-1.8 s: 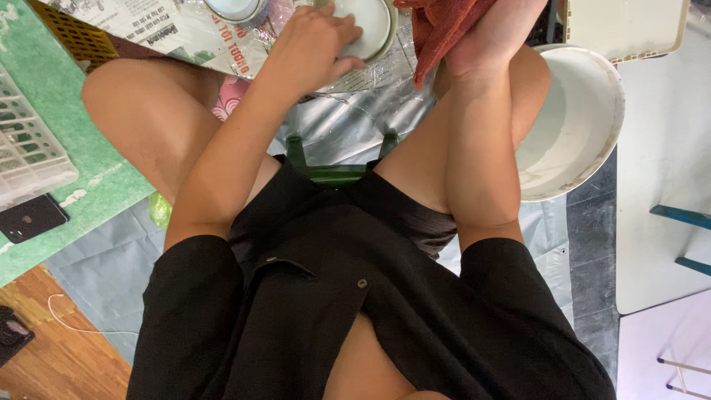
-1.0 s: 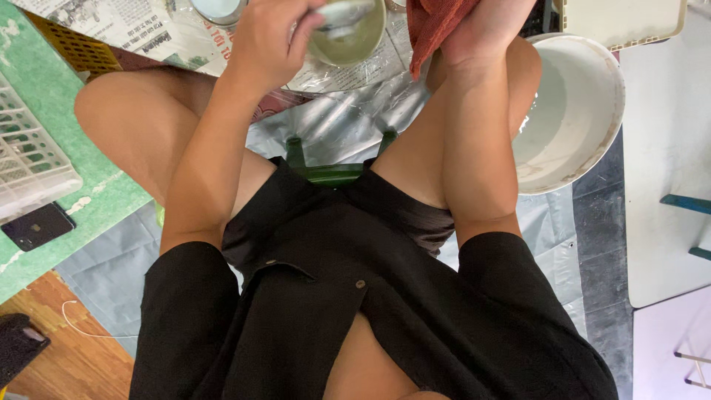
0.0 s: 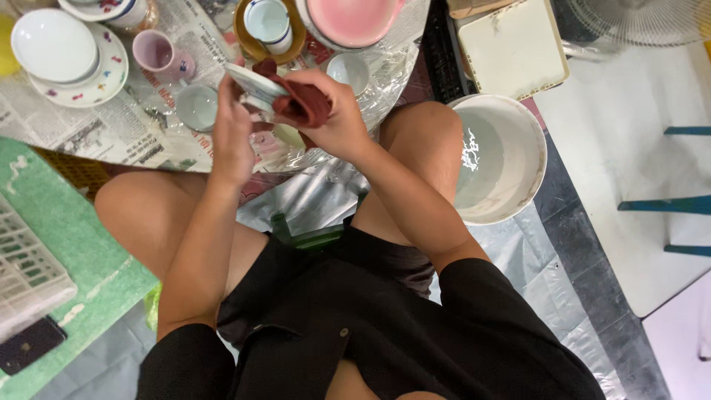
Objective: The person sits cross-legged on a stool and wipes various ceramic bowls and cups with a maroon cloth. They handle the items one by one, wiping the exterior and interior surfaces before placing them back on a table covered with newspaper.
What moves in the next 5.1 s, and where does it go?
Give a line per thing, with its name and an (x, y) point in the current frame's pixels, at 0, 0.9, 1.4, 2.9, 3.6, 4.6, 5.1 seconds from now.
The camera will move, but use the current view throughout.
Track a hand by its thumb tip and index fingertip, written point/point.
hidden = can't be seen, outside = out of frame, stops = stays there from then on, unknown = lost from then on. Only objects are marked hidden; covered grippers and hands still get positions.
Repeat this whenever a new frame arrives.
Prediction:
maroon cloth: (300, 100) (334, 69) (226, 119) (243, 137) (247, 118) (277, 109) (297, 121)
white bowl with blue pattern: (256, 87) (260, 125) (236, 151) (219, 122) (222, 125) (259, 106) (262, 120)
left hand: (238, 111)/(240, 70) (214, 127)/(270, 95) (204, 127)/(243, 87) (199, 133)/(226, 93) (191, 128)/(235, 85) (242, 115)/(250, 121) (246, 119)/(255, 120)
right hand: (277, 121)/(283, 82) (348, 65)/(341, 42) (257, 178)/(224, 137) (258, 158)/(226, 122) (259, 155)/(234, 132) (271, 112)/(274, 60) (281, 95)/(293, 89)

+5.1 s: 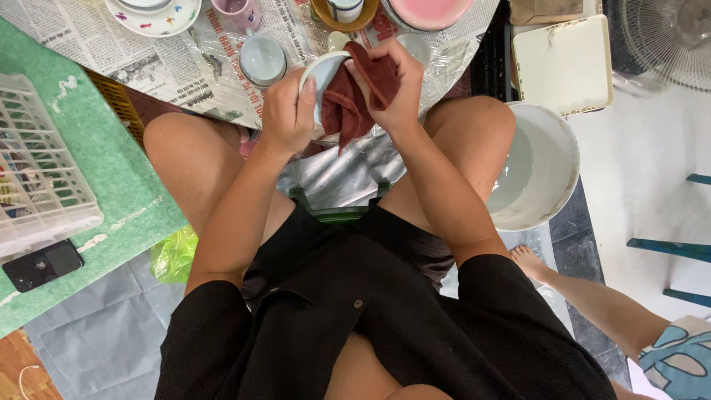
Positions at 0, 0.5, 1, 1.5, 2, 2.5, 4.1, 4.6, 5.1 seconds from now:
maroon cloth: (358, 91) (362, 90) (346, 107) (353, 81) (350, 101) (406, 49) (378, 81) (396, 71) (434, 50)
white bowl with blue pattern: (324, 83) (324, 80) (322, 64) (329, 85) (317, 58) (340, 76) hidden hidden (199, 62)
left hand: (311, 79)/(317, 82) (309, 73)/(309, 81) (292, 66)/(316, 80) (323, 79)/(314, 91) (285, 55)/(304, 79) (304, 68)/(310, 90) unknown
right hand: (349, 62)/(362, 58) (344, 70)/(371, 68) (338, 107)/(354, 61) (354, 64)/(352, 43) (332, 104)/(338, 66) (391, 82)/(402, 48) (427, 47)/(419, 31) (460, 24)/(452, 9) (511, 17)/outside

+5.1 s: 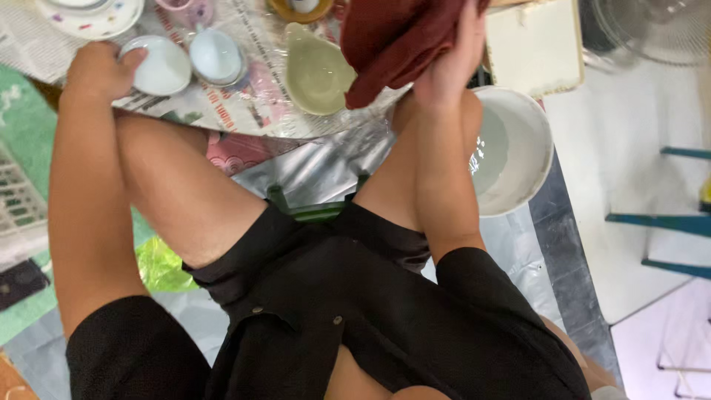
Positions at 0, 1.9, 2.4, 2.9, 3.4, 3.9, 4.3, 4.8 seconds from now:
maroon cloth: (398, 44) (450, 81) (569, 260) (560, 249) (382, 146) (278, 166) (285, 161) (284, 139)
pale green dish with handle: (317, 73) (325, 82) (424, 110) (515, 137) (402, 106) (266, 139) (266, 135) (248, 118)
left hand: (144, 57)/(123, 65) (300, 82)/(295, 51) unknown
right hand: (476, 5)/outside (554, 71)/(535, 42) (609, 284)/(609, 257) (615, 265)/(612, 241) (382, 212)/(391, 159) (296, 213)/(282, 174) (281, 226)/(278, 181) (263, 228)/(262, 165)

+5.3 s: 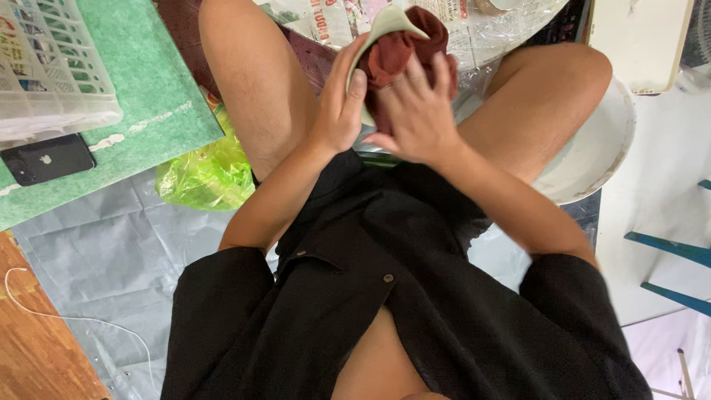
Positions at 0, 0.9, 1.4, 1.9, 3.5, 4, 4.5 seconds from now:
maroon cloth: (402, 58) (406, 120) (371, 82) (370, 121) (404, 77) (403, 96) (412, 107)
pale green dish with handle: (380, 39) (400, 76) (397, 165) (356, 73) hidden hidden hidden
left hand: (356, 72)/(363, 35) (366, 66)/(373, 45) (377, 108)/(385, 76) (380, 72)/(398, 53) unknown
right hand: (360, 135)/(377, 71) (425, 153)/(422, 110) (401, 95)/(373, 77) (350, 177)/(339, 138) (470, 63)/(430, 51) (467, 68)/(430, 60) (477, 70)/(440, 64)

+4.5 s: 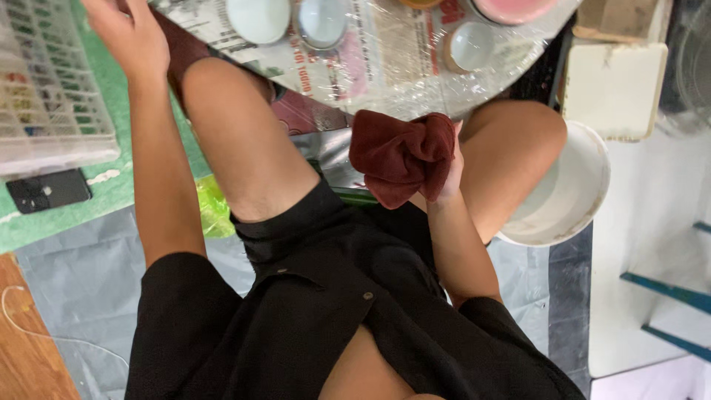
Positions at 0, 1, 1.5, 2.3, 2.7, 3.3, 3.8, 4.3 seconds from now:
maroon cloth: (402, 156) (542, 203) (531, 277) (583, 141) (411, 65) (425, 106) (410, 106) (490, 59)
tan cup with white interior: (469, 47) (466, 74) (598, 181) (461, 95) (412, 66) (407, 69) (396, 73) (374, 50)
left hand: outside (474, 97)/(476, 45) (593, 178)/(621, 177) (451, 71)/(481, 53) (408, 44)/(428, 42) (414, 83)/(415, 38) (407, 65)/(402, 49) (336, 27)/(390, 12)
right hand: (461, 126)/(427, 120) (565, 173)/(557, 156) (547, 252)/(538, 235) (609, 128)/(601, 90) (413, 92)/(406, 75) (404, 91)/(402, 74) (398, 115)/(393, 73) (494, 52)/(488, 18)

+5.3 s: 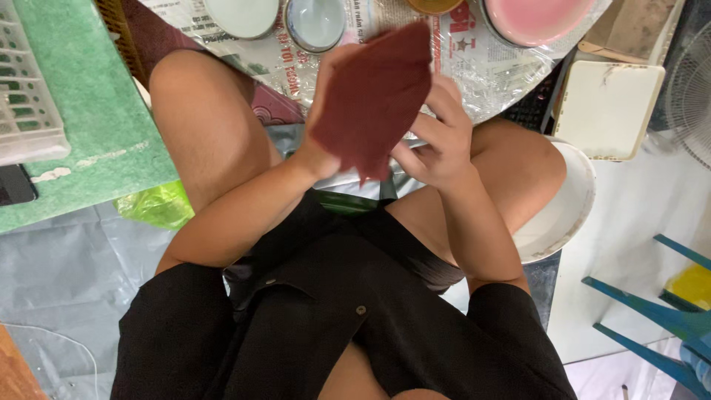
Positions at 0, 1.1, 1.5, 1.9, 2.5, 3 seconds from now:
maroon cloth: (372, 100) (358, 121) (359, 113) (329, 90) (389, 89) (364, 94)
left hand: (368, 129)/(364, 59) (363, 123)/(391, 94) (370, 116)/(387, 80) (357, 69)/(381, 41) (404, 119)/(388, 25) (379, 111)/(374, 55)
right hand: (380, 140)/(384, 112) (399, 128)/(406, 64) (370, 143)/(386, 61) (361, 126)/(369, 47) (438, 94)/(418, 41) (371, 116)/(370, 55)

